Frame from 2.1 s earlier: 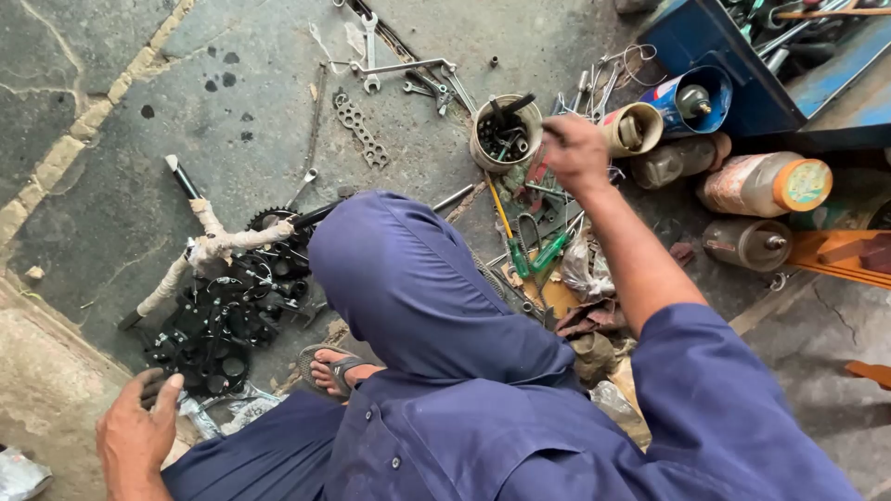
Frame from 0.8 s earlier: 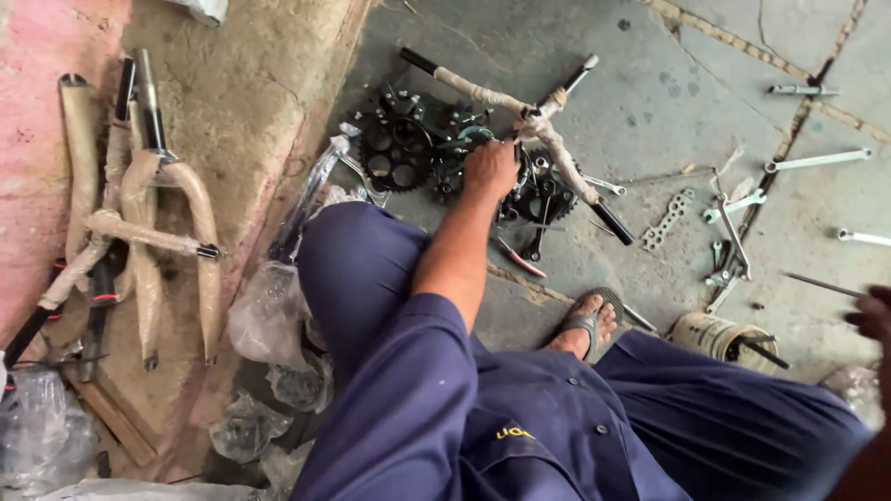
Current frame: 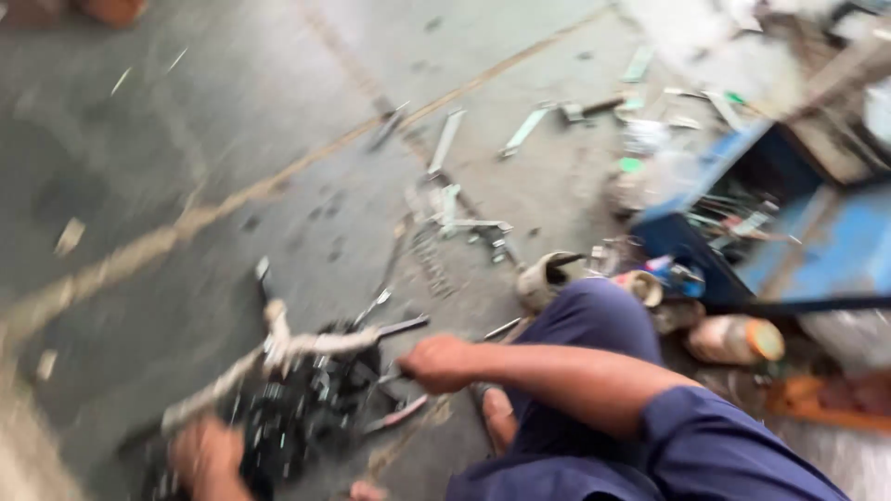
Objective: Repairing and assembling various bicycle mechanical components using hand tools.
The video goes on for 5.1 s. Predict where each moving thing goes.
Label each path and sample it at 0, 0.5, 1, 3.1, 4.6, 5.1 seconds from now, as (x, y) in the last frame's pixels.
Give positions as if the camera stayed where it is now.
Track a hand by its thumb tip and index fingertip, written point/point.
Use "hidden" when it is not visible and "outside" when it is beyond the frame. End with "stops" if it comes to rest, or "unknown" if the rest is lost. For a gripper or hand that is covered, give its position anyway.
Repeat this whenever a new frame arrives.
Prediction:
metal Allen key: (390, 377) hidden hidden (369, 407) (369, 394) (384, 403)
black brake lever: hidden hidden (335, 395) (327, 384) (361, 354) (383, 365)
right hand: (421, 383)/(414, 375) (386, 397)/(382, 384) (363, 428)/(350, 421) (387, 438)/(385, 425) (387, 401)/(384, 398) (394, 409)/(389, 396)

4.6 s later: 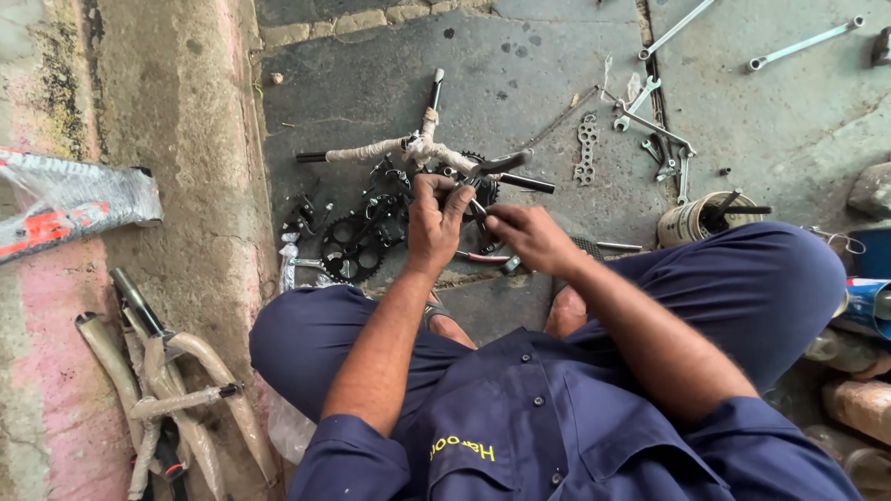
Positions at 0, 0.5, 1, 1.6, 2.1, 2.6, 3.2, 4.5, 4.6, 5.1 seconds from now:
metal Allen key: (477, 209) (487, 225) (486, 224) (486, 241) (479, 213) (486, 226) (483, 226) (532, 206) (526, 204) (523, 231)
black brake lever: (487, 168) (501, 185) (500, 185) (462, 173) (478, 176) (495, 184) (489, 184) (505, 191) (495, 193) (482, 228)
left hand: (469, 189)/(453, 187) (483, 206)/(464, 194) (481, 206)/(465, 196) (445, 186)/(444, 197) (460, 190)/(453, 199) (475, 198)/(461, 203) (473, 197)/(457, 202) (519, 240)/(500, 186) (506, 223)/(492, 185) (484, 214)/(489, 207)
right hand: (489, 222)/(488, 221) (492, 234)/(494, 223) (489, 236)/(495, 226) (501, 266)/(499, 261) (490, 226)/(492, 214) (486, 237)/(489, 224) (487, 233)/(494, 223) (539, 168)/(533, 167) (531, 175)/(525, 172) (512, 198)/(504, 199)

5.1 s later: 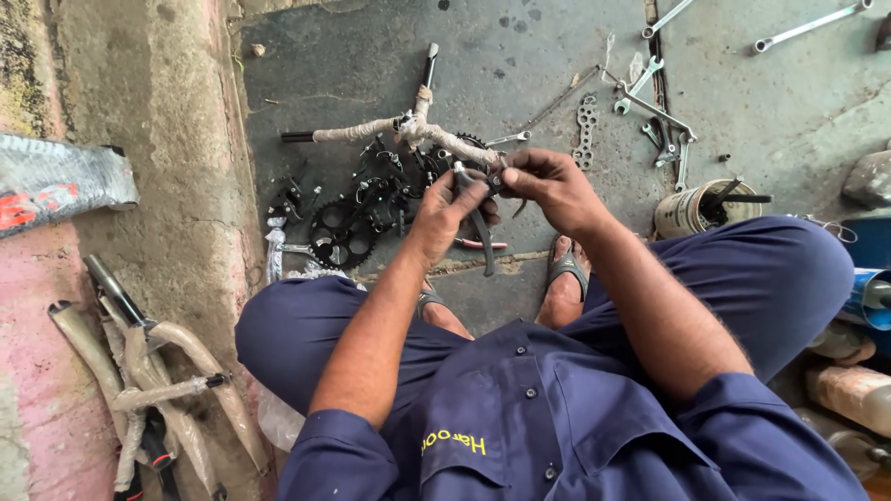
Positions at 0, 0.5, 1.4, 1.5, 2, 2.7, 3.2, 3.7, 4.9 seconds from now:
metal Allen key: (521, 206) (494, 207) (483, 185) (484, 185) (485, 187) (507, 218) (503, 228) (498, 223) (501, 211)
black brake lever: (477, 202) (491, 156) (478, 163) (477, 166) (480, 166) (502, 167) (484, 176) (475, 203) hidden
left hand: (480, 188)/(485, 180) (488, 194)/(492, 175) (481, 192)/(456, 173) (481, 194)/(459, 173) (477, 194)/(461, 168) (466, 195)/(472, 167) (459, 196)/(459, 168) (441, 177)/(393, 135) unknown
right hand: (510, 171)/(502, 172) (502, 174)/(497, 177) (490, 191)/(490, 198) (491, 190)/(488, 199) (488, 192)/(491, 190) (495, 212)/(503, 201) (486, 212)/(495, 202) (499, 235)/(505, 227) (505, 226)/(512, 217)

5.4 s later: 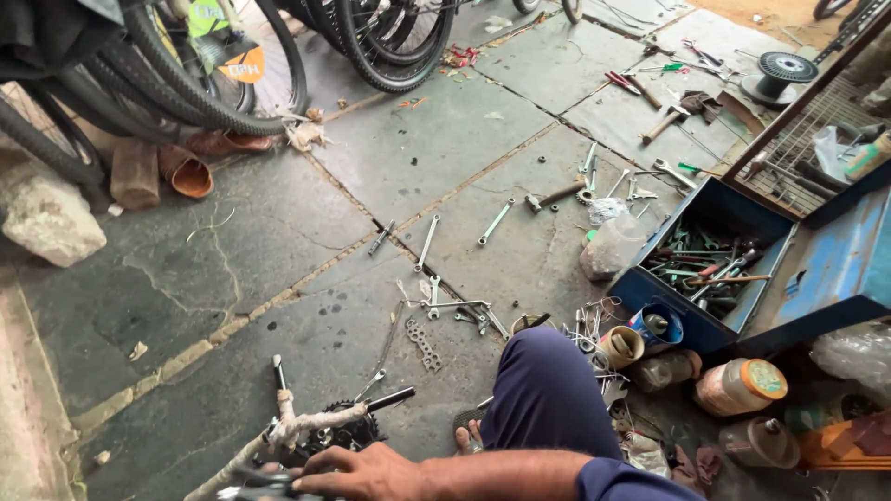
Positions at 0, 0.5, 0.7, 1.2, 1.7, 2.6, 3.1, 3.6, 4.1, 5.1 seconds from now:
metal Allen key: (374, 476) (373, 485) (372, 490) (363, 469) (357, 455) (325, 442) (339, 450) (336, 441) (369, 459) hidden
black brake lever: hidden hidden (275, 463) (217, 498) (263, 445) (299, 433) (302, 424) (317, 424) (324, 436) (338, 469)
black brake lever: (278, 490) (322, 487) (327, 470) (381, 460) outside outside outside outside outside outside
right hand: outside/(306, 482) (355, 498)/(331, 470) outside/(341, 467) (381, 479)/(375, 466) (362, 461)/(367, 437) (332, 445)/(332, 460) (336, 447)/(338, 444) (341, 459)/(339, 454) (345, 466)/(348, 456) outside

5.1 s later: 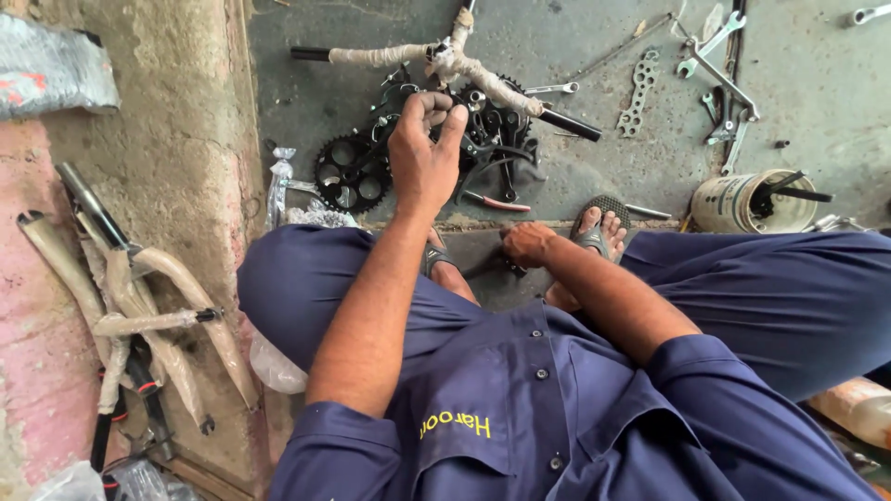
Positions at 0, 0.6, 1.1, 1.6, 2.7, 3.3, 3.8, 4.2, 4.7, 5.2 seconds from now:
metal Allen key: hidden hidden (558, 127) (517, 148) (510, 171) (515, 155) (483, 184) hidden hidden hidden
black brake lever: (511, 256) (509, 91) (529, 82) (529, 102) (555, 113) (554, 110) (487, 58) (475, 128) (492, 110) (475, 91)
long green-handled screwdriver: hidden hidden hidden hidden hidden hidden hidden hidden (667, 299) (634, 289)
left hand: (461, 109)/(446, 106) (489, 111)/(490, 105) (498, 110)/(494, 104) (498, 116)/(492, 101) (522, 130)/(510, 118) (520, 126)/(511, 113) (472, 85)/(465, 72) (472, 126)/(471, 112) (487, 112)/(492, 109) (485, 91)/(476, 94)
right hand: (516, 250)/(518, 248) (534, 146)/(537, 131) (557, 116)/(554, 112) (517, 156)/(509, 160) (512, 165)/(520, 157) (512, 166)/(519, 148) (502, 203)/(504, 187) (808, 117)/(838, 91) (644, 287)/(658, 285) (609, 281)/(604, 282)

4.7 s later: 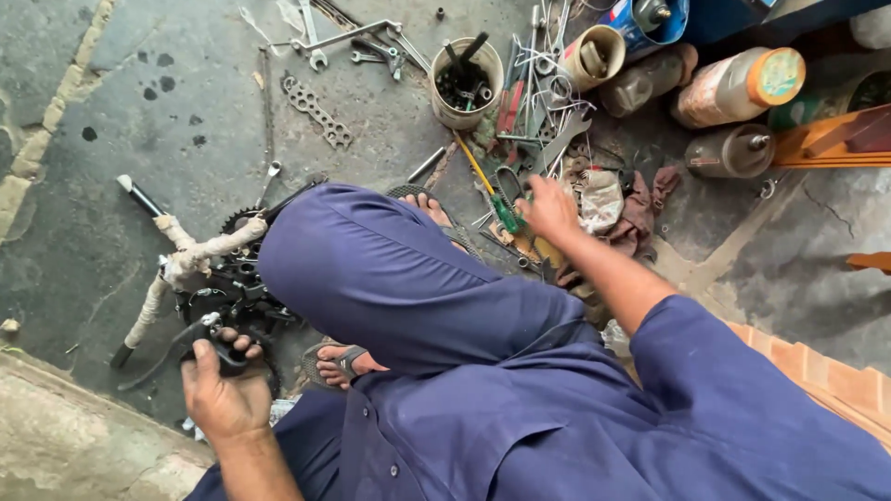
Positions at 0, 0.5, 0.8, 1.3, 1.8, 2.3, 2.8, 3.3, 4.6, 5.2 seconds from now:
black brake lever: (195, 342) (165, 356) (163, 358) (140, 394) (118, 399) (145, 352) (129, 368) (104, 381) (125, 357) (135, 347)
long green-handled screwdriver: (540, 188) (522, 199) (521, 169) (408, 27) (143, 491) (177, 405) (228, 374) (218, 399) (249, 368) (245, 364)
left hand: (195, 346)/(205, 329) (174, 343)/(185, 336) (172, 348)/(180, 348) (166, 369)/(176, 365) (151, 372)/(152, 369) (180, 324)/(183, 331) (138, 355)/(145, 358) (138, 357)/(128, 379) (155, 343)/(137, 372) (171, 328)/(144, 359)
right hand: (513, 203)/(522, 186) (497, 219)/(499, 220) (484, 223)/(484, 213) (445, 164)/(452, 143) (266, 469)/(207, 441) (275, 399)/(234, 365) (334, 369)/(273, 350) (307, 381)/(249, 388) (337, 359)/(298, 343) (329, 359)/(304, 332)

